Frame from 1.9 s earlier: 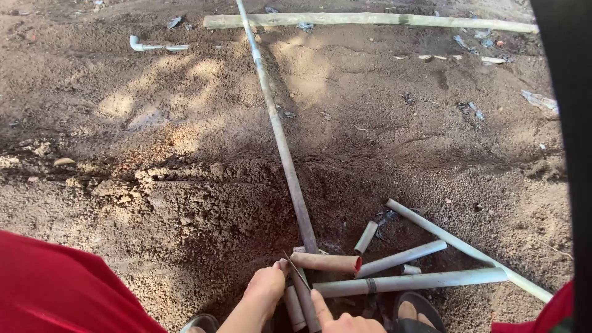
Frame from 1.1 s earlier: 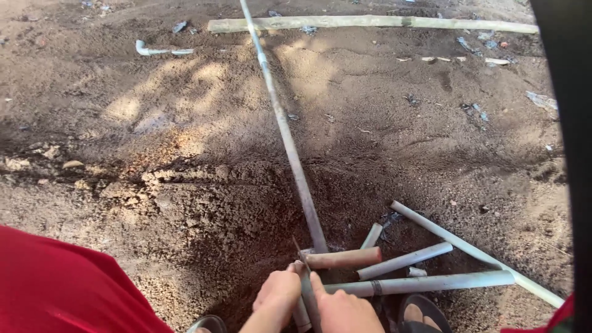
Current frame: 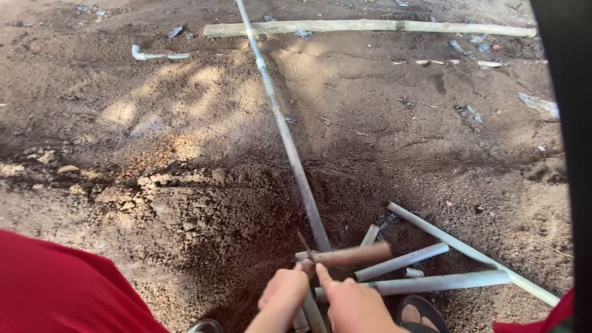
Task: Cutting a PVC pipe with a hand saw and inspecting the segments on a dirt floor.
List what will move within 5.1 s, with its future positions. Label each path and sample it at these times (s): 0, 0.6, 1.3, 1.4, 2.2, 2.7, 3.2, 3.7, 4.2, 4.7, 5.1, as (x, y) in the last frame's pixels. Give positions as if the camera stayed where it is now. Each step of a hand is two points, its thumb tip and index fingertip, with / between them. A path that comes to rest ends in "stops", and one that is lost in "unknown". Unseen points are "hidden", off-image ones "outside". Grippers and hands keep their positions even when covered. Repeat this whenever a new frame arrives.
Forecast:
hand saw: (311, 256) (316, 266) (309, 265) (307, 265) (337, 261) (317, 264) (316, 251) (330, 249) (319, 254) (308, 250) (323, 247)
long brown pipe: (302, 264) (286, 251) (237, 313) (239, 313) (242, 311) (239, 310) (244, 312) (302, 247) (234, 306) (229, 301) (247, 310)
short brown pipe segment: (352, 255) (330, 234) (327, 233) (332, 237) (333, 230) (334, 225) (352, 235) (349, 215) (340, 222) (326, 216) (376, 240)
left hand: (305, 260)/(297, 289) (286, 242)/(285, 269) (269, 248)/(274, 277) (272, 250)/(276, 279) (294, 254)/(290, 274) (274, 244)/(278, 267) (290, 245)/(297, 277) (288, 242)/(300, 270) (277, 237)/(281, 262) (268, 233)/(276, 265) (289, 243)/(292, 266)
right hand: (341, 311)/(322, 264) (362, 321)/(332, 277) (353, 324)/(326, 275) (349, 321)/(322, 274) (347, 272)/(332, 255) (368, 320)/(336, 275) (357, 302)/(333, 261) (339, 264)/(321, 247) (372, 310)/(340, 269) (352, 302)/(326, 257) (332, 263)/(317, 236)

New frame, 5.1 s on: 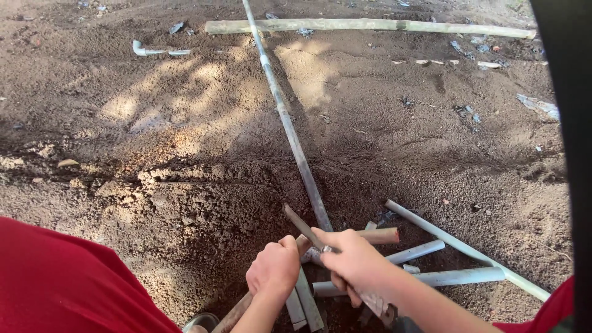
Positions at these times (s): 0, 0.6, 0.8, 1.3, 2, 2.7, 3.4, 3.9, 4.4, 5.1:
hand saw: (318, 244) (311, 252) (313, 246) (300, 251) (310, 249) (326, 231) (304, 238) (321, 231) (307, 248) (326, 230)
long brown pipe: (241, 307) (227, 300) (228, 299) (221, 299) (224, 298) (287, 234) (222, 292) (237, 301) (225, 299) (292, 237)
short brown pipe segment: (370, 237) (319, 205) (318, 203) (315, 204) (325, 209) (339, 209) (332, 216) (334, 219) (335, 222) (328, 212)
left hand: (284, 240)/(287, 264) (261, 229)/(266, 253) (260, 227)/(266, 254) (256, 226)/(261, 252) (263, 226)/(267, 252) (272, 228)/(279, 256) (269, 225)/(269, 253) (285, 233)/(287, 257) (267, 228)/(272, 252) (275, 230)/(287, 260)
right hand: (326, 259)/(312, 233) (366, 312)/(331, 267) (363, 307)/(338, 256) (353, 312)/(319, 267) (360, 306)/(329, 262) (327, 245)/(314, 218) (351, 291)/(318, 243) (326, 238)/(314, 223) (359, 313)/(328, 262) (335, 253)/(313, 231)

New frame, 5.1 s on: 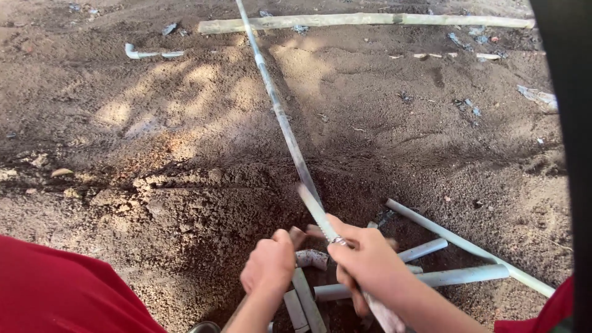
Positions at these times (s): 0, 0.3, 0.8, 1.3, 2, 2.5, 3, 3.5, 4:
hand saw: (328, 231) (312, 240) (303, 250) (308, 230) (311, 236) (309, 241) (324, 234) (324, 252) (329, 260)
long brown pipe: (294, 238) (279, 230) (283, 231) (296, 237) (285, 231) (290, 238) (297, 237) (289, 237) (287, 238)
short brown pipe segment: (330, 212) (327, 208) (331, 216) (342, 216) (327, 207) (330, 217) (328, 225) (326, 234) (328, 236)
left hand: (277, 231)/(290, 261) (262, 225)/(272, 253) (267, 229)/(275, 253) (278, 231)/(289, 262) (270, 227)/(286, 257) (277, 231)/(286, 262) (290, 229)/(295, 261) (277, 229)/(285, 261) (272, 232)/(282, 260)
right hand: (338, 254)/(315, 232) (361, 303)/(335, 251) (346, 309)/(313, 263) (339, 274)/(322, 241) (355, 300)/(331, 244) (360, 304)/(329, 248) (327, 245)/(321, 226) (363, 303)/(341, 255) (367, 309)/(339, 263)

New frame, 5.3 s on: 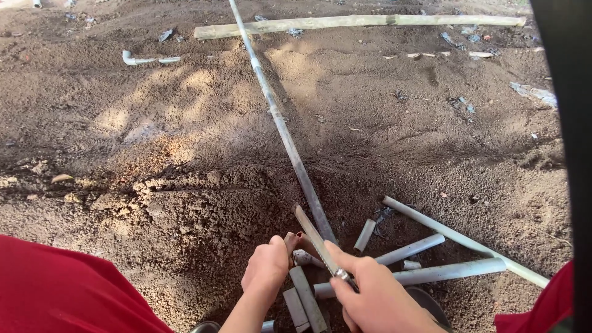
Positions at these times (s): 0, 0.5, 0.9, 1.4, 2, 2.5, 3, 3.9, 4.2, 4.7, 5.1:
hand saw: (325, 254) (325, 270) (325, 258) (359, 227) (404, 252) stops
long brown pipe: (290, 241) (287, 241) (298, 244) (293, 235) (328, 262) (252, 298) (252, 295) (254, 295) (253, 298) (252, 298) (263, 297)
short brown pipe segment: hidden (332, 257) (330, 253) (327, 248) (350, 269) (346, 271) (346, 274) (346, 272) (343, 274) (345, 278) (356, 281)
left hand: (285, 230)/(288, 266) (271, 238)/(286, 264) (290, 236)/(299, 271) (284, 228)/(294, 261) (329, 253)/(326, 283) (315, 256)/(309, 279) (310, 246)/(306, 271) (306, 242)/(304, 266) (303, 245)/(302, 269) (322, 248)/(317, 277) (349, 275)/(337, 270)
right hand: (342, 287)/(320, 249) (351, 310)/(330, 269) (335, 279)/(320, 251) (362, 254)/(358, 206) (354, 291)/(335, 244) (341, 282)/(340, 268) (335, 280)/(333, 250) (331, 279)/(323, 242) (331, 287)/(319, 249) (333, 290)/(339, 288) (349, 297)/(355, 296)

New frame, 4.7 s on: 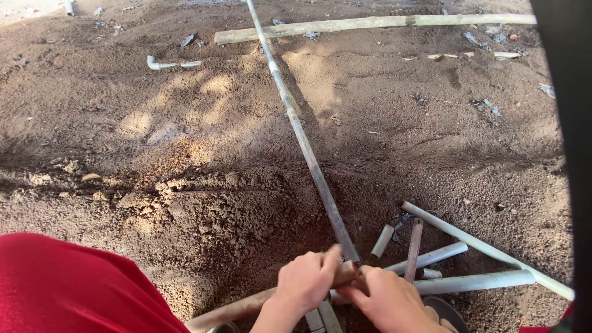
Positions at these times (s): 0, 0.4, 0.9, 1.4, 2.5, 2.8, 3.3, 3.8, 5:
long brown pipe: (265, 299) (278, 298) (280, 300) (314, 248) (314, 177) (300, 197) (278, 189) (267, 239) (267, 239)
short brown pipe segment: (359, 281) (370, 285) (369, 280) (387, 265) (351, 241) (353, 253) (356, 275) (359, 297) (357, 259)
left hand: (335, 251)/(330, 280) (363, 278)/(350, 274) (363, 275)/(349, 272) (304, 213)/(310, 237) (311, 182)/(331, 185) (285, 189)/(306, 199) (263, 194)/(287, 214) (317, 227)/(334, 238) (350, 224)/(370, 273)
right hand: (347, 293)/(352, 292) (363, 301)/(370, 301) (360, 290)/(372, 285) (362, 229)/(358, 237) (346, 263)/(347, 262) (314, 258)/(316, 264) (316, 274)/(317, 271) (333, 255)/(325, 266) (377, 213)/(351, 217)

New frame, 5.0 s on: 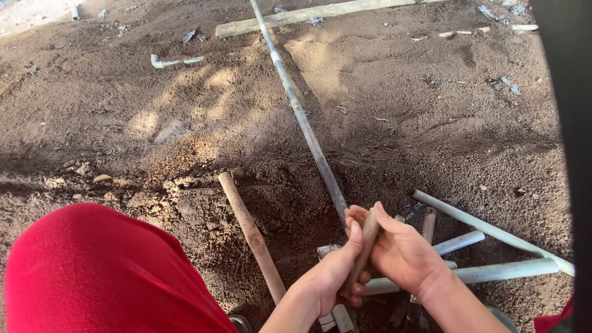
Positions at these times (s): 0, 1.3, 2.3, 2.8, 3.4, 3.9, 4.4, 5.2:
short brown pipe segment: (361, 252) (362, 259) (338, 268) (333, 265) (328, 260) (333, 279) (345, 277) (356, 281)
left hand: (352, 217)/(374, 266) (374, 242)/(379, 270) (314, 210)/(332, 220) (320, 216)/(334, 222) (311, 217)/(324, 222) (319, 227)/(338, 235) (318, 226)/(342, 234) (345, 238)/(357, 246)
right hand: (380, 205)/(354, 210) (374, 221)/(358, 228) (328, 264)/(329, 282) (324, 261)/(316, 283) (319, 260)/(322, 290) (326, 252)/(324, 297) (335, 247)/(334, 294) (350, 253)/(349, 282)

